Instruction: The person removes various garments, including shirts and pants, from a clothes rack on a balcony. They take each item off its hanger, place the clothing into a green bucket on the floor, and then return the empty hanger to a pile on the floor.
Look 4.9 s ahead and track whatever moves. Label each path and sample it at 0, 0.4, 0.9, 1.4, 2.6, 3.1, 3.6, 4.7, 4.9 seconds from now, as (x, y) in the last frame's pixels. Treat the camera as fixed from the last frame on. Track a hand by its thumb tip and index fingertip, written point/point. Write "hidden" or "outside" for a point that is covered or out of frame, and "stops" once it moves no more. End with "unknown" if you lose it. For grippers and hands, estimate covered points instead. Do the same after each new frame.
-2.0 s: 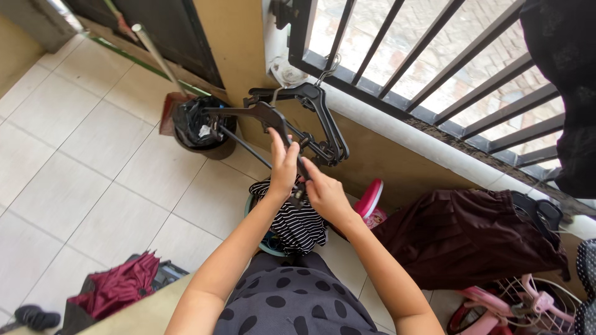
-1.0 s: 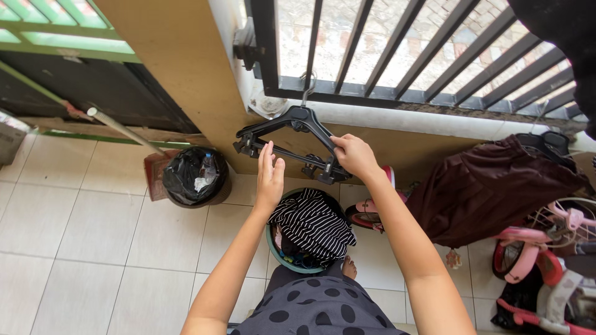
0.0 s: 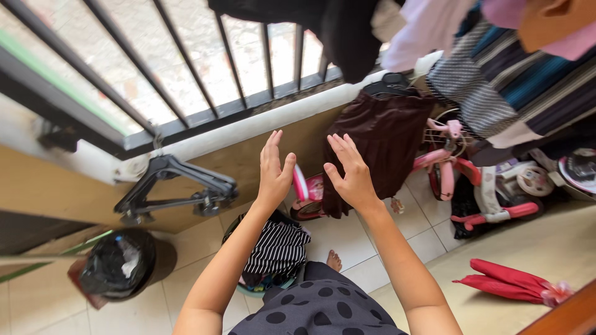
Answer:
blue, black and white striped shorts: (526, 79) (526, 79) (526, 79) (526, 79) outside outside (567, 205) (335, 228) (325, 222)
black clip hanger: hidden hidden hidden outside outside outside outside (342, 177) (327, 177)
left hand: (293, 155)/(279, 133) (378, 149)/(373, 118) (490, 144)/(502, 107) outside outside outside (583, 98)/outside (309, 192)/(310, 196) (296, 197)/(296, 206)
right hand: (326, 165)/(330, 137) (415, 161)/(427, 134) (524, 154)/(553, 131) outside outside outside outside (424, 203)/(421, 196) (407, 186)/(406, 181)

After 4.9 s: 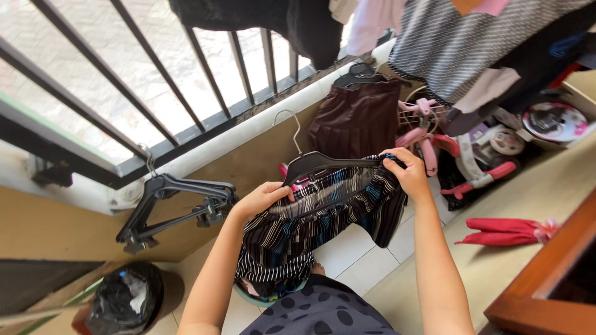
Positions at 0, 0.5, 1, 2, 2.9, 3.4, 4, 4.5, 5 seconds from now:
blue, black and white striped shorts: (321, 212) (318, 191) (300, 223) (288, 231) (289, 240) (279, 257) (276, 227) (289, 225) (276, 247)
black clip hanger: (312, 166) (295, 180) (281, 192) (258, 191) (262, 201) (288, 193) (337, 177) (349, 164) (339, 167)
left hand: (288, 193)/(291, 202) (274, 211)/(277, 215) (270, 225)/(275, 232) (248, 228)/(255, 237) (249, 238)/(254, 247) (278, 227)/(281, 230) (255, 235)/(257, 232) (278, 218)/(281, 217) (279, 243)/(266, 238)
right hand: (385, 160)/(383, 156) (373, 133)/(369, 130) (346, 157)/(342, 158) (335, 151)/(335, 155) (335, 154)/(336, 157) (317, 183)/(318, 157) (348, 180)/(353, 185) (361, 178)/(365, 190) (354, 182)/(356, 191)

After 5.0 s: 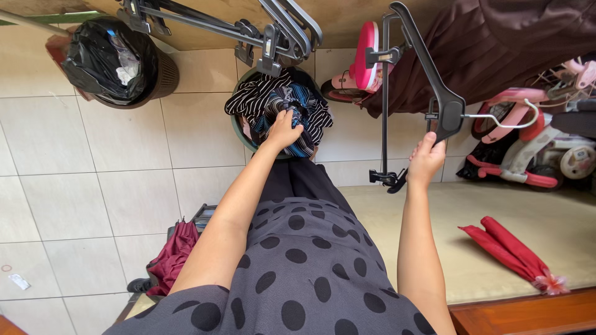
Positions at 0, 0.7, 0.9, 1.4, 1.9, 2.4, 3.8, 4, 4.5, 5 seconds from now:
black clip hanger: (442, 110) (369, 58) (302, 46) outside outside outside outside outside outside hidden
left hand: (300, 126)/(289, 110) (188, 103)/(176, 87) (160, 101)/(141, 81) (148, 94)/(124, 67) (146, 85)/(125, 56) (156, 76)/(139, 46) (395, 77)/(411, 27) (453, 98)/(481, 53) (577, 164)/outside outside
right hand: (432, 132)/(425, 141) (386, 84)/(392, 86) (336, 68)/(342, 28) outside outside outside (424, 110)/(464, 73) (482, 137)/(533, 108) outside outside

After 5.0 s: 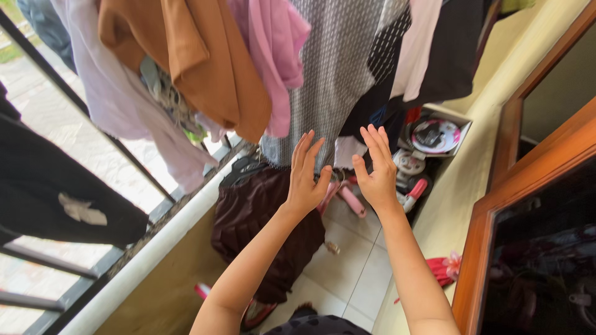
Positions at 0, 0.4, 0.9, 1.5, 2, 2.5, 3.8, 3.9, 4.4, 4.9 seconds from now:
grey dotted shirt: (331, 79) (331, 79) (331, 79) (374, 8) (399, 121) (375, 175) (354, 219) (351, 220) (331, 229) (335, 232)
black hanger with trouser bar: hidden hidden outside outside outside (387, 80) (342, 173) (342, 173) (333, 177) (341, 164)
left hand: (326, 167)/(320, 140) (365, 80)/(360, 41) outside outside outside (367, 95)/(365, 106) (326, 185)/(326, 187) (326, 184)/(325, 186) (316, 185)/(315, 193) (328, 188)/(331, 187)
right hand: (355, 155)/(363, 130) (403, 54)/(417, 17) outside outside (472, 6)/outside (449, 99)/(455, 92) (429, 166)/(418, 163) (427, 164)/(418, 162) (413, 190)/(416, 182) (391, 192)/(395, 183)

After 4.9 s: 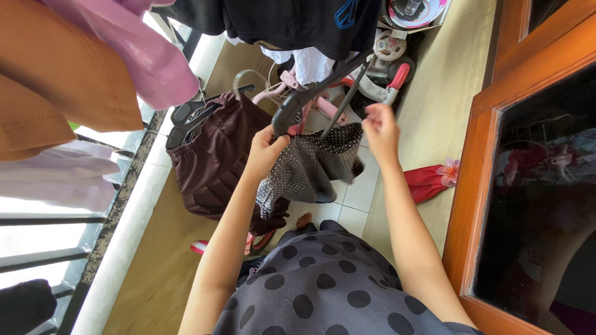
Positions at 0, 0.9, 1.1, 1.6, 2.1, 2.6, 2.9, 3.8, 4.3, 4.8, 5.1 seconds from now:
grey dotted shirt: (312, 167) (284, 162) (282, 164) (268, 193) (266, 223) (247, 268) (246, 281) (264, 258) (264, 265) stops
black hanger with trouser bar: (296, 107) (365, 96) (342, 103) (312, 106) (249, 160) (229, 206) (215, 227) (195, 284) outside outside outside
left hand: (288, 139)/(292, 136) (243, 139)/(244, 134) (237, 155)/(236, 150) (215, 214)/(213, 209) (212, 249)/(209, 246) (194, 330)/(190, 328) outside outside/(216, 333) outside outside outside
right hand: (364, 120)/(368, 107) (377, 98)/(374, 112) (357, 108)/(358, 124) (326, 110)/(332, 127) (261, 160)/(274, 171) (238, 206)/(253, 214) (224, 228)/(239, 236) (195, 293)/(201, 282) outside outside outside

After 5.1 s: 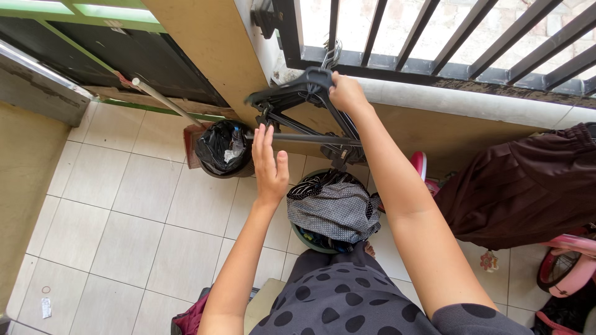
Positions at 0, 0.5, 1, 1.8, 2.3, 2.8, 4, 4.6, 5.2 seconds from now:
left hand: (283, 150)/(271, 128) (301, 144)/(292, 119) (371, 138)/(370, 108) (577, 214)/outside outside outside unknown
right hand: (332, 87)/(334, 83) (338, 115)/(339, 93) (395, 157)/(421, 120) outside outside outside unknown

